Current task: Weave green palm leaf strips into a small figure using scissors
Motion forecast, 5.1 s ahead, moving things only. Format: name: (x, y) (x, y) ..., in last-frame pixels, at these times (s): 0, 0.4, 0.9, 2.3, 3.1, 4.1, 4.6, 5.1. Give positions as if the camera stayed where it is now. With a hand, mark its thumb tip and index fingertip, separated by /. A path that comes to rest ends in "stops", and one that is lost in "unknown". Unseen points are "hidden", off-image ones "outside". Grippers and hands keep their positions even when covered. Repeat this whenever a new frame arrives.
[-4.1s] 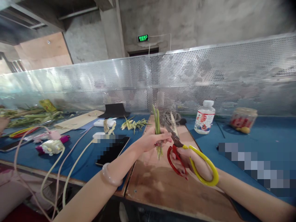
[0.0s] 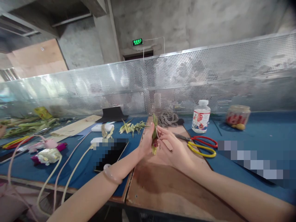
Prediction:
bundle of green palm leaf strips: (155, 135) (156, 135) (157, 135) (164, 129) (163, 130) (158, 138) (157, 138) (158, 140)
left hand: (153, 123)/(159, 133) (155, 125)/(159, 132) (160, 128)/(162, 132) (165, 130)/(165, 139) (161, 128)/(161, 140) (161, 127)/(156, 142) (161, 126)/(157, 141) (162, 127)/(162, 137)
right hand: (161, 143)/(159, 144) (162, 143)/(159, 147) (163, 143)/(160, 148) (167, 131)/(167, 137) (165, 134)/(166, 139) (165, 134)/(160, 130) (167, 131)/(165, 133) (170, 131)/(167, 132)

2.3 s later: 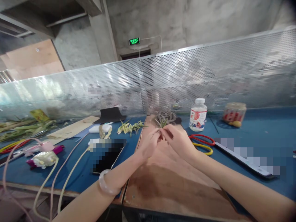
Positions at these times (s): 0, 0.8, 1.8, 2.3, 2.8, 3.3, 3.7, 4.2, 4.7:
bundle of green palm leaf strips: (161, 128) (160, 130) (154, 138) (154, 138) (154, 140) (153, 141) (153, 141) (159, 128) (159, 128)
left hand: (162, 130)/(161, 138) (158, 128)/(158, 140) (157, 126)/(153, 142) (157, 126)/(153, 141) (159, 127)/(158, 137) (160, 127)/(159, 134) stops
right hand: (163, 130)/(164, 136) (162, 134)/(163, 139) (161, 133)/(157, 130) (164, 131)/(161, 133) (166, 130)/(164, 132) stops

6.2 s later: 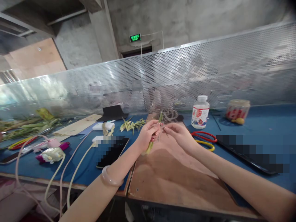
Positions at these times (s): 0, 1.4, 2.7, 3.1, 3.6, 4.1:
bundle of green palm leaf strips: (155, 134) (155, 136) (157, 138) (161, 140) (163, 140) (161, 136)
left hand: (161, 125)/(161, 127) (162, 131)/(160, 132) (168, 138)/(169, 122) (171, 145)/(172, 132) (165, 143)/(167, 139) (165, 140)/(166, 138)
right hand: (164, 128)/(163, 130) (168, 128)/(167, 130) (170, 127)/(169, 128) (169, 132)/(169, 134) (168, 132)/(168, 136) (167, 135)/(166, 139)

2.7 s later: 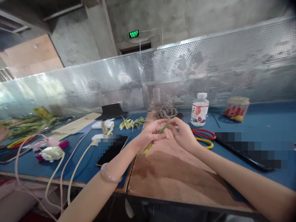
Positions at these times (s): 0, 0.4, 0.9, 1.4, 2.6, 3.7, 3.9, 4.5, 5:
bundle of green palm leaf strips: (156, 136) (161, 138) (162, 138) (160, 134) (151, 140) (155, 138) (155, 139) (152, 141) (151, 143)
left hand: (167, 135)/(168, 120) (170, 143)/(171, 130) (164, 141)/(167, 137) (164, 138)/(165, 136) (165, 131)/(161, 129) (164, 128)/(165, 133) (166, 130)/(167, 135) (164, 130)/(166, 131) (164, 129)/(162, 132)
right hand: (169, 125)/(168, 126) (169, 130)/(168, 132) (167, 130)/(167, 134) (166, 133)/(165, 137) (171, 129)/(168, 131) (170, 127)/(170, 130) (171, 128)/(168, 131) (171, 125)/(169, 122) (166, 132)/(162, 132)

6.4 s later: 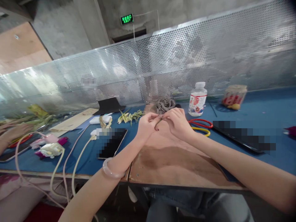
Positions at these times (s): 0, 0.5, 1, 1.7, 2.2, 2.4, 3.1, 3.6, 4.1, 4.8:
left hand: (163, 117)/(161, 119) (164, 118)/(162, 120) (164, 117)/(162, 119) (166, 121)/(162, 122) (165, 123)/(163, 123) (163, 122)/(161, 123) (163, 123)/(162, 124) (163, 120)/(163, 125) stops

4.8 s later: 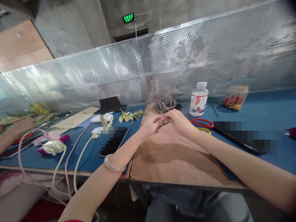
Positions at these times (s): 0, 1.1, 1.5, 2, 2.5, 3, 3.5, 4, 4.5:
bundle of green palm leaf strips: (160, 126) (158, 125) (158, 123) (159, 122) (160, 123) (161, 122) (161, 122) (162, 122) (163, 121)
right hand: (167, 120)/(162, 119) (164, 123)/(161, 121) (165, 123)/(161, 121) (164, 121)/(164, 121) (167, 122)/(166, 124) (165, 121)/(167, 126) (167, 120)/(166, 123) (167, 120)/(167, 121) (168, 117)/(166, 119)

